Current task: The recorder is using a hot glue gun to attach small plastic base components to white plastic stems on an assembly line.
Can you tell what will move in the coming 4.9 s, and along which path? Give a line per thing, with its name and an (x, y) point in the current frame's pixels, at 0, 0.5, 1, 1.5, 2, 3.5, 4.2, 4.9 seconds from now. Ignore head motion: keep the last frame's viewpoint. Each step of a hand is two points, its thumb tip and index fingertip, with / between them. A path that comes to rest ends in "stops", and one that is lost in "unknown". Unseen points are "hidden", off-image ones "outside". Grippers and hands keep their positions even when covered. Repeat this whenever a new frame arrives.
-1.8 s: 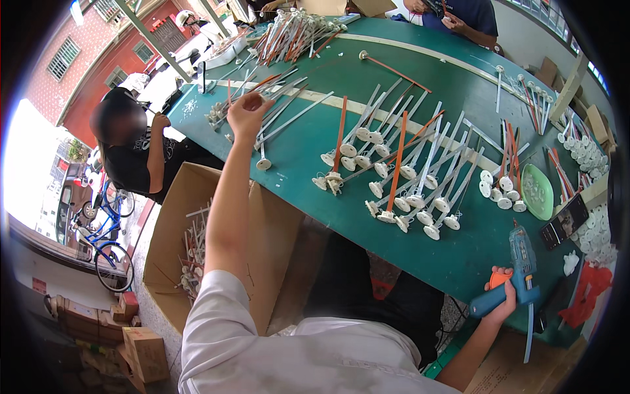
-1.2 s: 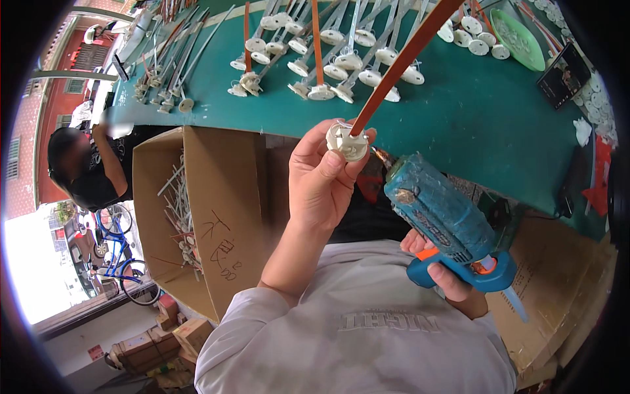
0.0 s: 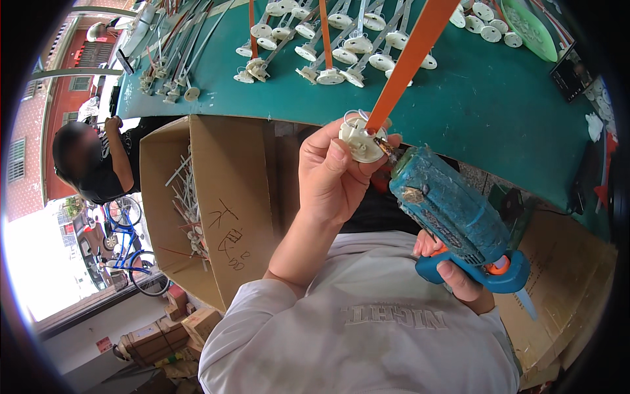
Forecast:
blue hot glue gun: (456, 217) (457, 216) (458, 198) (475, 232) (471, 226) (470, 232) (471, 233) (462, 228)
orange-backed LED strip with white round base: (406, 69) (419, 62) (334, 31) (487, 109) (484, 119) (496, 102) (464, 81) (405, 57)
left hand: (323, 145)/(361, 111) (338, 150)/(357, 107) (313, 138)/(288, 107) (384, 146)/(348, 143) (389, 151)/(357, 154) (390, 152)/(352, 147) (370, 199)/(345, 134) (358, 161)/(357, 123)
right hand: (432, 266)/(433, 248) (435, 265)/(433, 243) (434, 244)/(442, 233) (446, 286)/(441, 282) (433, 282)/(434, 273) (443, 285)/(437, 276) (445, 283)/(440, 277) (438, 273)/(441, 253)

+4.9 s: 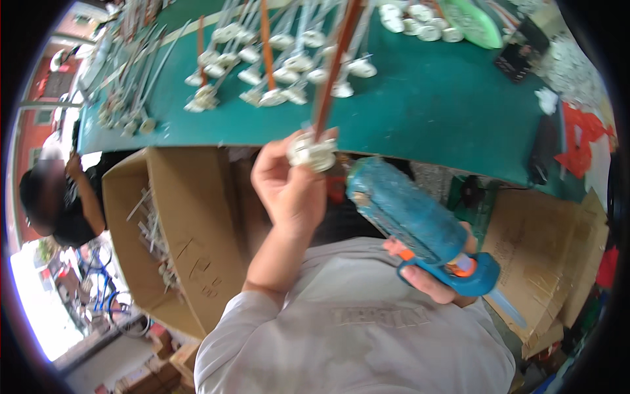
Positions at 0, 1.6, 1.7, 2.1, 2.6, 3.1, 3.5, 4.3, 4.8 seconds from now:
blue hot glue gun: (413, 222) (472, 114) stops
orange-backed LED strip with white round base: (333, 71) (481, 96) (487, 97) (490, 109) (452, 79) (335, 34) (301, 36) (424, 97) (430, 96)
left hand: (298, 176)/(294, 140) (376, 177)/(382, 153) (377, 177)/(383, 153) (382, 183)/(388, 161) (361, 163)/(367, 141) (295, 131)/(269, 114) (270, 121)/(238, 113) (342, 181)/(331, 190) (362, 188)/(332, 156)
right hand: (398, 268)/(396, 248) (420, 147)/(425, 129) (422, 146)/(428, 128) (430, 146)/(433, 140) (438, 139)/(449, 119) (487, 154)/(486, 167) (509, 151)/(503, 158) (362, 147)/(359, 129) (364, 140)/(365, 138)

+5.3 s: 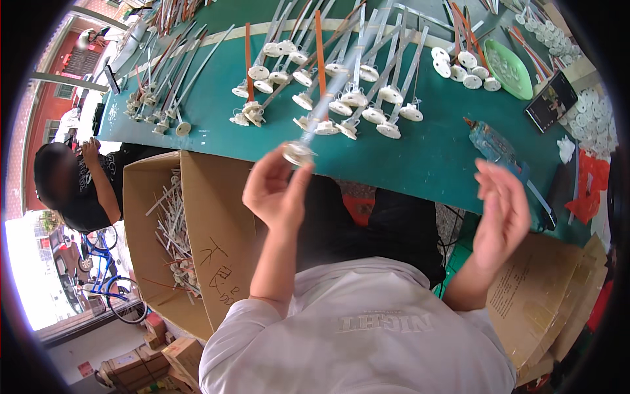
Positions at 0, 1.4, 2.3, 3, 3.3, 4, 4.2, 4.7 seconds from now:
blue hot glue gun: (497, 153) (497, 144) (501, 142) (496, 146) (480, 148) (478, 146) (474, 207) (430, 225)
orange-backed LED strip with white round base: (330, 94) (295, 69) stops
orange-backed LED strip with white round base: hidden hidden (151, 75) (290, 80) (314, 82) (322, 77) (327, 71) (349, 83)
left hand: (310, 165)/(286, 147) (183, 124)/(149, 112) (159, 87)/(155, 87) (371, 133)/(375, 115) (390, 139)/(393, 130) (389, 140)/(389, 133) (398, 147)/(395, 143) (400, 146)/(399, 140)
right hand: (490, 192)/(495, 165) (488, 187)/(484, 146) (491, 174)/(489, 143) (493, 168)/(484, 151) (483, 176)/(471, 155) (476, 176)/(464, 156) (458, 247)/(462, 212) (419, 250)/(422, 237)

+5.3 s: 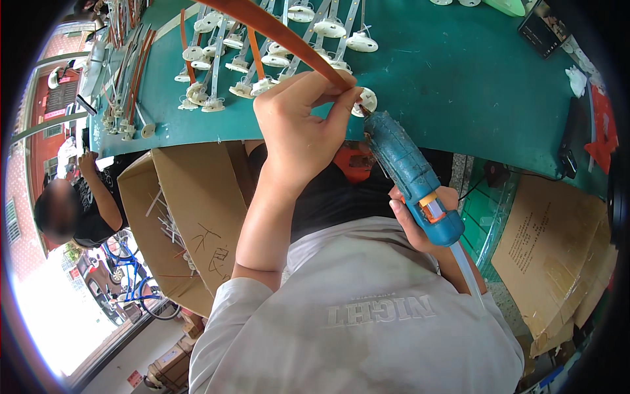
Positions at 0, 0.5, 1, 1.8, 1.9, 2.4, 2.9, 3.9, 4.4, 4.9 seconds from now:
blue hot glue gun: (411, 175) (418, 174) (410, 174) (395, 177) (394, 175) (430, 169) (419, 174) (402, 180) (405, 179) (408, 179)
orange-backed LED strip with white round base: (290, 41) (290, 42) (288, 42) (224, 62) (232, 57) (240, 48) (209, 70) (328, 55) (327, 54) hidden
left hand: (352, 88)/(350, 79) (352, 90)/(349, 79) (352, 88)/(350, 79) (343, 93)/(340, 84) (348, 92)/(346, 85) (343, 84)/(344, 70) (335, 101)/(339, 89) (346, 97)/(350, 84) (345, 97)/(351, 84) unknown
right hand: (393, 202)/(401, 198) (398, 199)/(403, 201) (392, 203)/(402, 206) (397, 216)/(404, 198) (396, 217)/(404, 198) (412, 203)/(429, 196) (405, 207)/(419, 198) (393, 208)/(399, 200) unknown

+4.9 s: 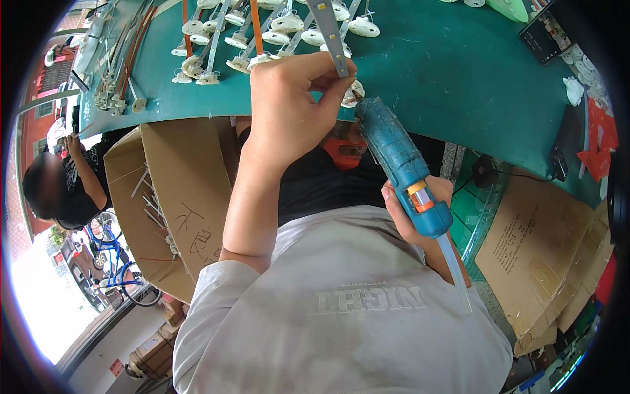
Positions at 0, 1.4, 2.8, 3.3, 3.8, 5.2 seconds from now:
blue hot glue gun: (401, 164) (523, 101) (561, 145) (496, 66) (505, 76) (485, 64)
orange-backed LED strip with white round base: hidden hidden (84, 90) (84, 90) (128, 54) (89, 131)
right hand: (388, 194)/(395, 187) (513, 118)/(498, 103) (548, 187)/(537, 153) (503, 91)/(486, 77) (500, 99)/(484, 82) (478, 83)/(467, 72)

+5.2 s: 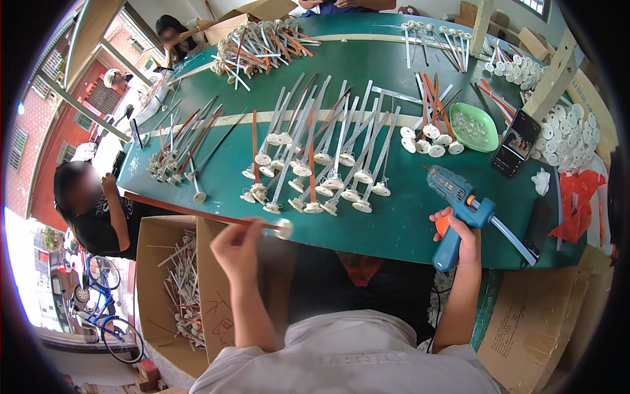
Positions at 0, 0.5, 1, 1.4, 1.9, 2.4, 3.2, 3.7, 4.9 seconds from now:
blue hot glue gun: (461, 202) (479, 219) (393, 290) (395, 284) (388, 287) (390, 287) (400, 291) (392, 289) (392, 289)
orange-backed LED strip with white round base: (207, 215) (316, 193) (306, 195) (310, 192) (320, 189) (320, 190) (307, 184) (311, 198) (315, 197)
left hand: (258, 220)/(257, 216) (356, 233)/(356, 229) (351, 232)/(351, 227) (352, 231)/(352, 225) (356, 231)/(355, 226) (356, 231)/(355, 225) (350, 222)/(356, 222) (350, 231)/(357, 232) (353, 231)/(357, 237)
right hand: (455, 218)/(449, 210) (457, 240)/(457, 224) (381, 313)/(384, 302) (380, 305)/(383, 300) (376, 306)/(382, 306) (377, 306)/(384, 306) (387, 312)/(393, 306) (384, 310)/(391, 309) (381, 310)/(390, 309)

